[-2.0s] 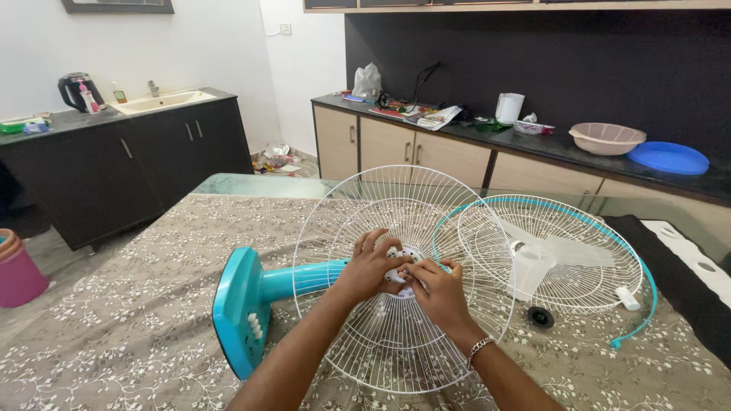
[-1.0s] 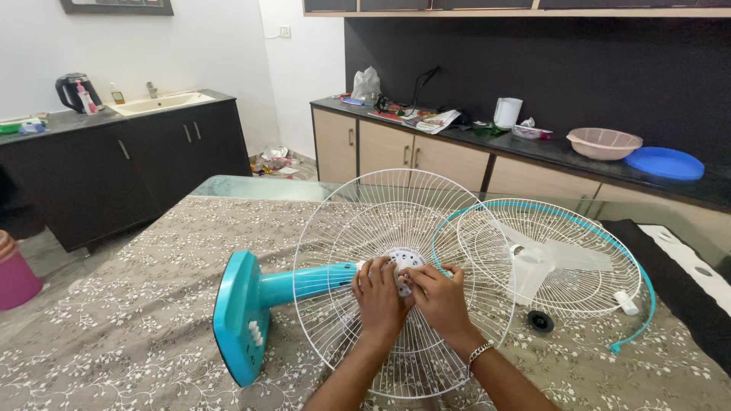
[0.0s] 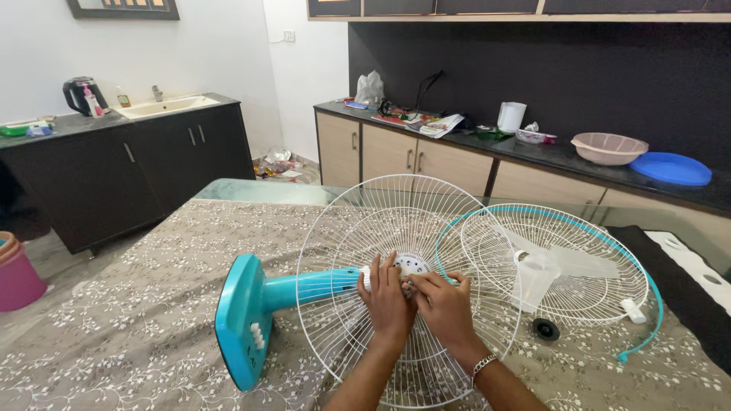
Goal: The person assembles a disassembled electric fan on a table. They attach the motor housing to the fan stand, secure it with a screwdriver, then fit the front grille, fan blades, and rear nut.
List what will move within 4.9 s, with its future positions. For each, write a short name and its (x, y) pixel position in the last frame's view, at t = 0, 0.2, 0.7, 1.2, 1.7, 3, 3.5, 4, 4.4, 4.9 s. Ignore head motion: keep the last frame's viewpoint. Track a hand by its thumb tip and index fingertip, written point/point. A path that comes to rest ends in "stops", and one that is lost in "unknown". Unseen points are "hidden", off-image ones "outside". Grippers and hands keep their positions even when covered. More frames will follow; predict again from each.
translucent three-blade fan propeller: (539, 265) (539, 265) (539, 265) (539, 265) (539, 265) (539, 265) (539, 268) (601, 187) (473, 237) (413, 286)
left hand: (412, 283)/(400, 272) (414, 285)/(402, 270) (415, 299)/(410, 273) (379, 283)/(356, 249) (302, 287)/(298, 278) (302, 298)/(322, 292) (304, 298)/(323, 292) (316, 305)/(302, 307) (321, 269)/(314, 270) (399, 277)/(398, 267)
right hand: (413, 289)/(408, 279) (412, 289)/(409, 279) (413, 289)/(410, 279) (442, 283)/(458, 260) (507, 293)/(489, 296) (537, 287)/(565, 285) (529, 289)/(548, 295) (602, 246)/(597, 245) (533, 275)/(524, 263) (481, 302)/(473, 295)

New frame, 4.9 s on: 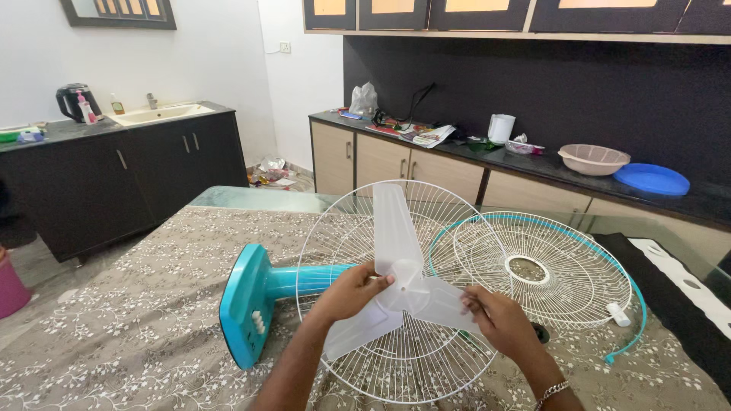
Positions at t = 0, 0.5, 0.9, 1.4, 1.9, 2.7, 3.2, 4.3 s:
translucent three-blade fan propeller: (404, 288) (404, 281) (404, 282) (404, 283) (404, 282) (404, 281) (399, 270) (401, 280)
round black blade nut: (540, 333) (540, 333) (540, 333) (540, 333) (534, 334) (528, 290) (416, 285) (400, 281)
left hand: (391, 279)/(390, 271) (395, 270)/(393, 267) (393, 272)/(391, 268) (393, 273)/(390, 269) (386, 268)/(370, 258) (386, 275)/(377, 266) (416, 302)/(417, 276) (406, 295)/(393, 277)
right hand: (470, 304)/(463, 297) (469, 298)/(465, 284) (465, 300)/(462, 286) (522, 285)/(522, 286) (519, 338)/(530, 326) (542, 290)/(542, 284) (423, 281)/(422, 279) (430, 286)/(443, 266)

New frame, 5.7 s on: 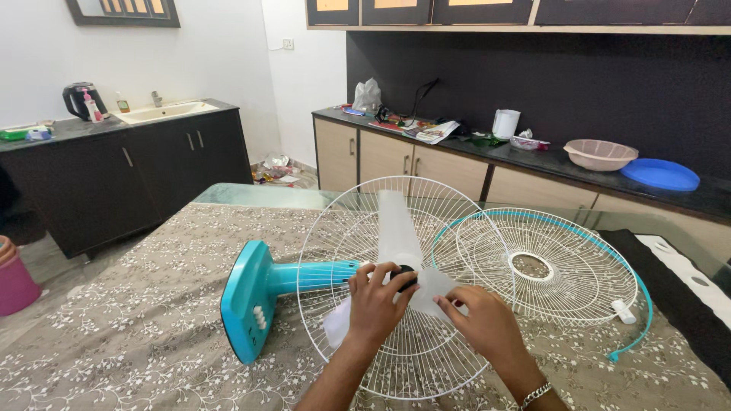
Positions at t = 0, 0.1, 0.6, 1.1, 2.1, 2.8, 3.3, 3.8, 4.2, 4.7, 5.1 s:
left hand: (416, 288)/(412, 274) (415, 290)/(412, 274) (414, 290)/(398, 275) (426, 284)/(417, 279) (421, 274)/(403, 255) (406, 298)/(392, 281) (419, 288)/(400, 269) (429, 268)/(422, 258) (410, 297)/(406, 274) (415, 284)/(397, 264) (424, 275)/(415, 271)
right hand: (436, 302)/(449, 304) (436, 300)/(448, 297) (433, 296)/(444, 277) (433, 296)/(444, 277) (431, 298)/(446, 278) (427, 306)/(443, 315) (433, 300)/(445, 274) (438, 290)/(449, 266) (426, 324)/(444, 318) (430, 314)/(438, 315) (441, 294)/(439, 264)

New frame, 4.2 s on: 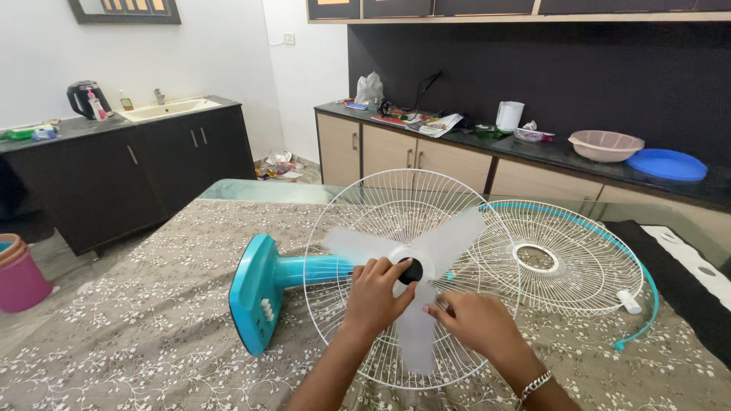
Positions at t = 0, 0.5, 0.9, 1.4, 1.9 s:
left hand: (412, 286)/(408, 264) (417, 273)/(399, 254) (426, 264)/(417, 261) (405, 283)/(399, 260) (408, 282)/(397, 268)
right hand: (429, 312)/(446, 307) (432, 302)/(440, 303) (442, 282)/(440, 253) (415, 239)/(397, 213) (437, 313)/(448, 311)

